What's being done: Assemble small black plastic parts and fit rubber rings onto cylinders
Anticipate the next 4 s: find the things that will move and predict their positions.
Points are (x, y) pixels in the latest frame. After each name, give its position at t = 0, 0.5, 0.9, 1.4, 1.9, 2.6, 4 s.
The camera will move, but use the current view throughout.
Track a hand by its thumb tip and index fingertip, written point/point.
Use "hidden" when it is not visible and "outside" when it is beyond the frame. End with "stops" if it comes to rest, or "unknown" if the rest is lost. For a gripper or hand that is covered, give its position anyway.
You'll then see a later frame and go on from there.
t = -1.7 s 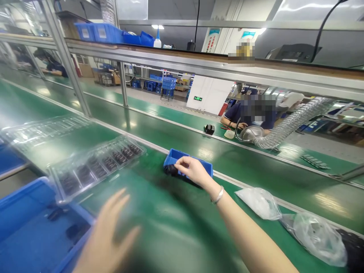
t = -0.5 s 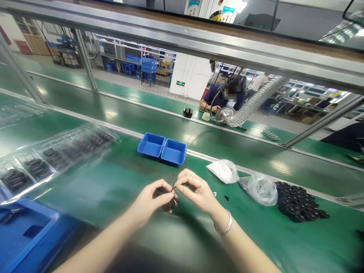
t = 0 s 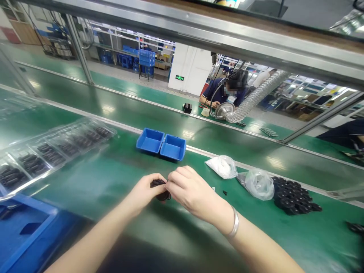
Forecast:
bundle of black rubber rings: (161, 190) (162, 191) (163, 184) (163, 172) (170, 178) (179, 137) hidden
left hand: (170, 187)/(169, 188) (164, 184)/(168, 180) (171, 192)/(166, 169) (148, 165)/(157, 160) (165, 172)/(171, 171) (178, 130)/(173, 131) (158, 124)/(153, 129)
right hand: (172, 190)/(171, 195) (177, 172)/(178, 179) (175, 170)/(179, 179) (184, 168)/(189, 177) (190, 167)/(183, 171) (173, 138)/(175, 133) (171, 143)/(173, 140)

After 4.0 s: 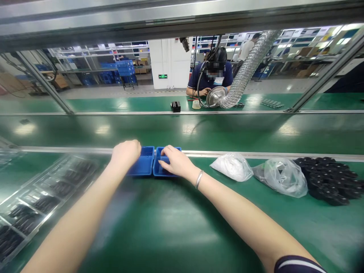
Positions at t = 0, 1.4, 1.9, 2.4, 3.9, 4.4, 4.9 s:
right hand: (161, 162)/(162, 156) (168, 161)/(168, 165) (158, 213)/(147, 207) outside outside outside outside

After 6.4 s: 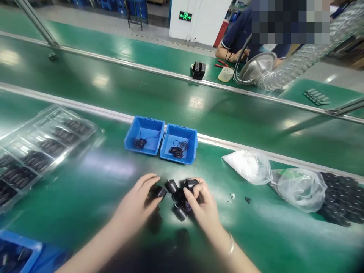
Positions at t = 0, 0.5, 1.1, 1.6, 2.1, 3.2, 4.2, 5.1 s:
black plastic cylinder: (161, 193) (162, 187) (155, 178) (156, 175) stops
black plastic cylinder: hidden (154, 193) (144, 183) (148, 179) (143, 175) (147, 173) stops
black plastic cylinder: hidden (153, 205) (153, 205) (153, 205) (153, 205) (152, 208) (136, 175) (137, 175)
black plastic cylinder: (191, 184) (191, 181) (193, 182) (179, 185) (181, 179) (188, 175) (175, 179) (175, 179)
black plastic cylinder: (171, 187) (171, 187) (171, 187) (172, 186) (173, 177) (165, 181) stops
black plastic cylinder: hidden (165, 211) (165, 211) (165, 211) (165, 211) (165, 211) (165, 211) (148, 208)
black plastic cylinder: hidden (189, 208) (189, 208) (189, 208) (189, 208) (189, 208) (189, 208) (188, 197)
left hand: (158, 196)/(160, 181) (162, 193)/(167, 183) (154, 183)/(161, 176) (155, 179)/(160, 166) (147, 178)/(148, 172) (154, 220)/(162, 203) (136, 180)/(138, 166) (155, 214)/(162, 196)
right hand: (187, 191)/(195, 200) (186, 183)/(189, 178) (185, 181)/(180, 173) (172, 193)/(168, 183) (177, 174)/(177, 174) (181, 181)/(183, 175) (187, 188)/(187, 178) (188, 201)/(188, 189)

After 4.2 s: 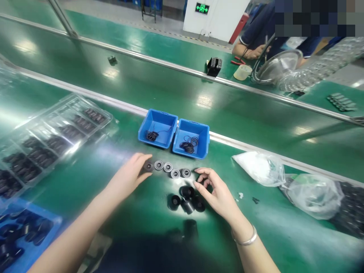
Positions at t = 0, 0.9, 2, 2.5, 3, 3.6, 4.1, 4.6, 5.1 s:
black plastic cylinder: (173, 202) (160, 197) (148, 178) stops
black plastic cylinder: (198, 202) (199, 192) hidden (155, 184) stops
black plastic cylinder: (187, 193) (187, 193) (187, 193) (178, 205) (173, 191) (168, 186) (164, 182) stops
black plastic cylinder: hidden hidden (195, 199) (204, 193) (186, 194) (174, 185) stops
black plastic cylinder: (190, 227) (190, 227) (190, 227) (190, 227) (190, 227) (190, 227) (195, 211) (188, 186) (185, 184)
black plastic cylinder: hidden (175, 237) (175, 237) (175, 237) (175, 237) (175, 237) (177, 239) (152, 208) (138, 193)
black plastic cylinder: hidden hidden (189, 249) (189, 249) (189, 249) (189, 249) (189, 249) (189, 249) (181, 230)
left hand: (148, 171)/(150, 158) (167, 203)/(174, 188) (166, 206)/(171, 193) (181, 208)/(183, 203) (174, 197)/(173, 189) (167, 195)/(170, 183) (175, 248)/(178, 236) (154, 215)/(156, 204) (137, 199)/(138, 191)
right hand: (198, 183)/(198, 174) (201, 195)/(201, 184) (205, 205)/(196, 188) (204, 202)/(204, 192) (187, 201)/(187, 190) (196, 208)/(195, 194) (197, 219)/(195, 206) (190, 195)/(188, 182) (188, 245)/(178, 236)

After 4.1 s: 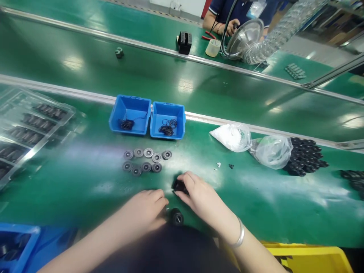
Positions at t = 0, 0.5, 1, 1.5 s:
black plastic cylinder: (179, 186) (170, 166) stops
black plastic cylinder: (165, 212) (137, 192) (121, 182) (119, 189)
black plastic cylinder: (177, 218) (177, 218) (166, 204) (156, 189)
left hand: (163, 220)/(166, 210) (140, 198)/(140, 188) (120, 188)/(120, 181) (116, 194)/(117, 183)
right hand: (181, 191)/(177, 181) (172, 173)/(168, 162) (175, 215)/(165, 210) (162, 186)/(156, 181)

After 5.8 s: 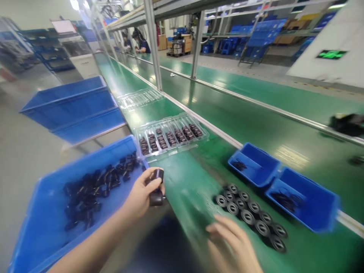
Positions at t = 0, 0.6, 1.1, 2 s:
black plastic cylinder: (156, 197) (224, 225) (231, 234) (240, 233)
black plastic cylinder: (157, 176) (256, 263) (270, 261) (274, 264)
left hand: (161, 179)/(161, 171) (238, 233)/(233, 223) (244, 247)/(238, 228) (245, 242)/(243, 228)
right hand: (212, 244)/(212, 227) (253, 269)/(256, 255) (275, 269)/(267, 247) outside/(276, 260)

